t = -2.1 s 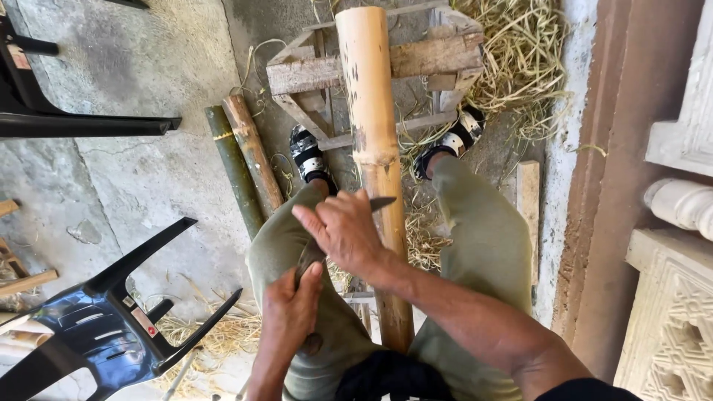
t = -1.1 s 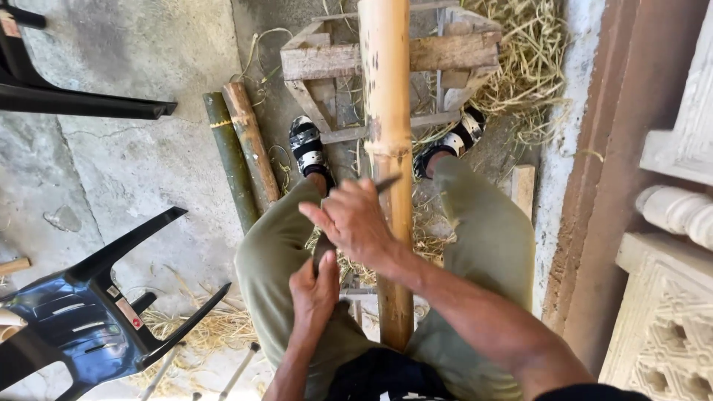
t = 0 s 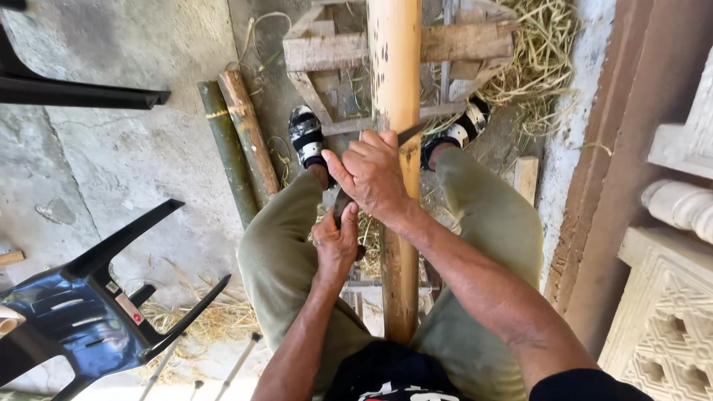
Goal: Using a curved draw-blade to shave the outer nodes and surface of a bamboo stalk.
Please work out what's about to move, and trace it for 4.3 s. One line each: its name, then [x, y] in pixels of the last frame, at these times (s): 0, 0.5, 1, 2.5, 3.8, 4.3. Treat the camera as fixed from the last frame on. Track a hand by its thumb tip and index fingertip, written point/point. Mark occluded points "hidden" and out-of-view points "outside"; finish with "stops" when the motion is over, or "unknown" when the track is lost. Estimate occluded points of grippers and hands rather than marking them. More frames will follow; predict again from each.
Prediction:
curved blade with wooden handle: [343, 196] [327, 239] [342, 204] [334, 218] [329, 235] [347, 217]
left hand: [356, 208]/[350, 217] [334, 256]/[338, 275] [351, 213]/[354, 226] [343, 225]/[350, 243] [335, 248]/[341, 267] [354, 234]/[356, 242]
right hand: [327, 159]/[353, 178] [305, 221]/[330, 225] [319, 167]/[345, 183] [309, 191]/[341, 201] [310, 212]/[337, 222] [326, 185]/[354, 201]

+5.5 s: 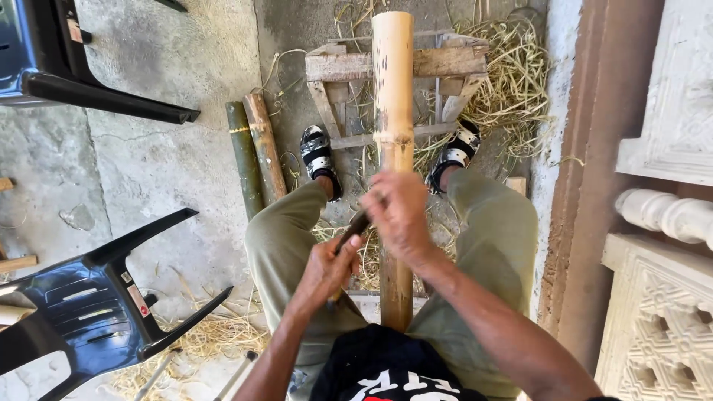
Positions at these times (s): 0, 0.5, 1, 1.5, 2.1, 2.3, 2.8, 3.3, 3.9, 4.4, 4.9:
curved blade with wooden handle: [355, 227] [377, 204] [376, 184] [376, 171] [377, 162] [373, 173] [374, 157] [378, 161] [375, 148] [373, 160] [373, 158]
left hand: [357, 239]/[359, 257] [399, 219]/[362, 209] [396, 198]/[359, 184] [397, 180]/[361, 168] [399, 174]/[360, 159] [396, 186]/[360, 168] [401, 168]/[365, 156] [400, 174]/[364, 165] [397, 168]/[360, 160] [396, 173]/[360, 161] [394, 175]/[359, 173]
right hand: [365, 201]/[378, 204] [440, 174]/[430, 186] [437, 160]/[431, 172] [436, 150]/[431, 162] [438, 140]/[431, 151] [434, 154]/[429, 165] [436, 131]/[429, 144] [435, 130]/[430, 143] [434, 119]/[426, 129] [435, 136]/[431, 152] [435, 129]/[429, 141]

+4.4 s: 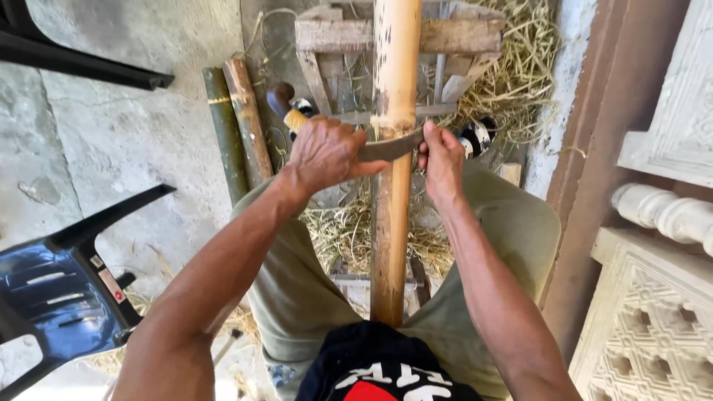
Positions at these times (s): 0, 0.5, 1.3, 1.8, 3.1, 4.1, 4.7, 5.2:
curved blade with wooden handle: [361, 151] [361, 149] [360, 165] [377, 133] [363, 167] [338, 181] [302, 156] [304, 156]
left hand: [386, 169]/[346, 153] [384, 170]/[345, 166] [382, 183]/[345, 164] [400, 144]/[361, 126] [391, 174]/[350, 163] [366, 203]/[326, 194] [301, 177]/[302, 176] [305, 167]/[290, 184]
right hand: [429, 125]/[423, 142] [429, 117]/[422, 130] [425, 140]/[418, 154] [442, 102]/[432, 114] [425, 133]/[418, 148] [405, 164]/[398, 173] [307, 163]/[331, 148] [309, 155]/[338, 139]

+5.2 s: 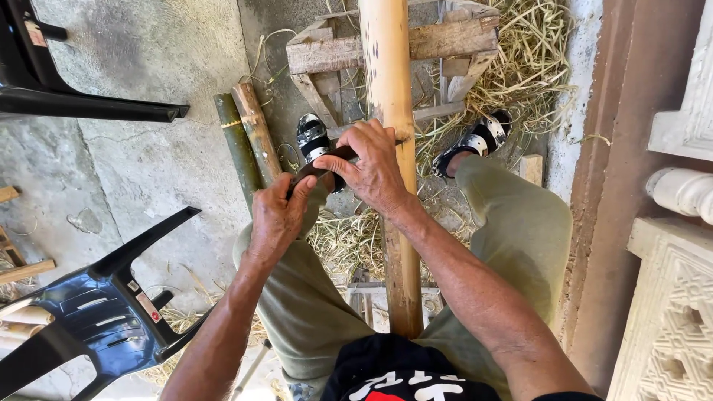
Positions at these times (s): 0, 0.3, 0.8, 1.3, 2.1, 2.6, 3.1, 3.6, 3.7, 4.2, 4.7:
curved blade with wooden handle: [310, 169] [308, 169] [308, 170] [310, 163] [305, 165] [303, 169] [309, 162] [307, 165] [308, 160] [307, 167] [301, 195]
left hand: [312, 180]/[299, 198] [312, 177]/[297, 194] [309, 180]/[299, 199] [314, 173]/[294, 190] [307, 174]/[294, 190] [308, 186]/[295, 211] [312, 171]/[288, 187] [310, 175]/[297, 197] [310, 171]/[298, 194] [309, 176]/[299, 200] [299, 210]/[295, 231]
right hand: [314, 169]/[342, 151] [318, 164]/[344, 149] [315, 170]/[346, 156] [320, 164]/[348, 148] [314, 163]/[346, 151] [312, 167]/[342, 159] [320, 159]/[347, 144] [317, 161]/[344, 150] [317, 159]/[343, 149] [318, 166]/[344, 155] [350, 193]/[365, 174]

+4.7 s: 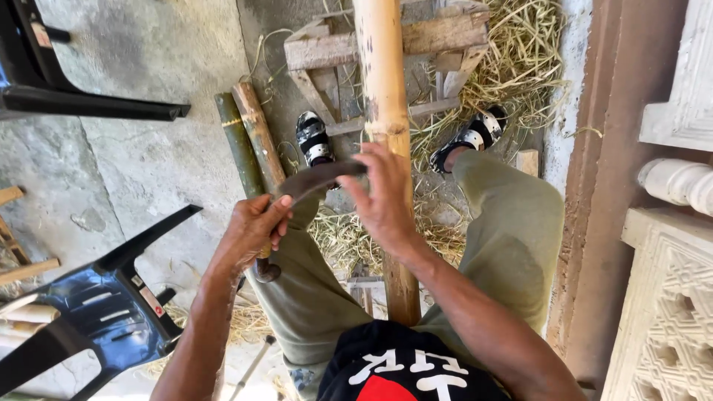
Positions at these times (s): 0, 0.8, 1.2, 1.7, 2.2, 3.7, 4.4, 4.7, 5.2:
curved blade with wooden handle: [292, 187] [370, 203] [368, 170] [369, 170] [365, 150] [372, 152] [371, 134] [373, 165] [311, 110]
left hand: [291, 202]/[287, 223] [348, 192]/[339, 188] [340, 157]/[337, 155] [341, 155]/[337, 151] [336, 138]/[333, 135] [340, 136]/[340, 134] [341, 120]/[340, 119] [345, 146]/[342, 146] [315, 151]/[303, 156]
right hand: [339, 183]/[353, 165] [432, 158]/[422, 180] [441, 120]/[427, 144] [439, 129]/[426, 151] [436, 113]/[424, 137] [447, 118]/[432, 139] [448, 89]/[433, 113] [453, 119]/[436, 136] [477, 109]/[464, 132]

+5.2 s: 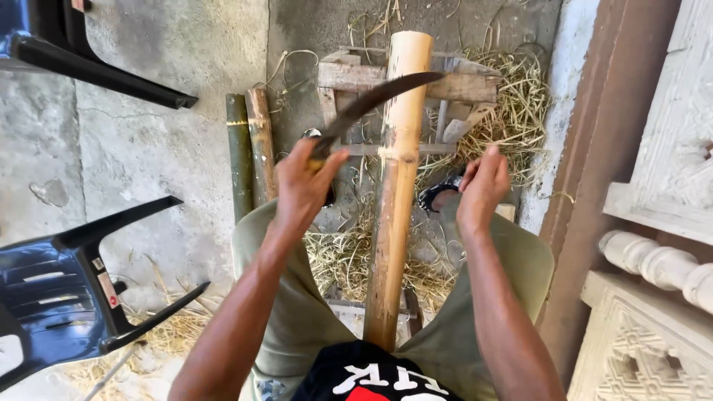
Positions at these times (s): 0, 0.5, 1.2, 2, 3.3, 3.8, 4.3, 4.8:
curved blade with wooden handle: [349, 116] [312, 180] [309, 193] [239, 199] [398, 203] [398, 181] [399, 178] [388, 192]
long pale shaved bamboo stalk: [397, 184] [397, 184] [397, 184] [398, 201] [409, 180] stops
left hand: [344, 154]/[330, 157] [300, 200]/[288, 220] [301, 196]/[285, 217] [255, 222]/[253, 240] [400, 222]/[372, 208] [405, 203]/[366, 188] [399, 208]/[361, 191] [390, 206]/[355, 184]
right hand: [494, 148]/[478, 166] [317, 173]/[337, 148] [336, 175]/[348, 182] [387, 191]/[422, 166] [470, 144]/[451, 166] [466, 128]/[449, 145] [470, 130]/[453, 147] [457, 147]/[439, 162]

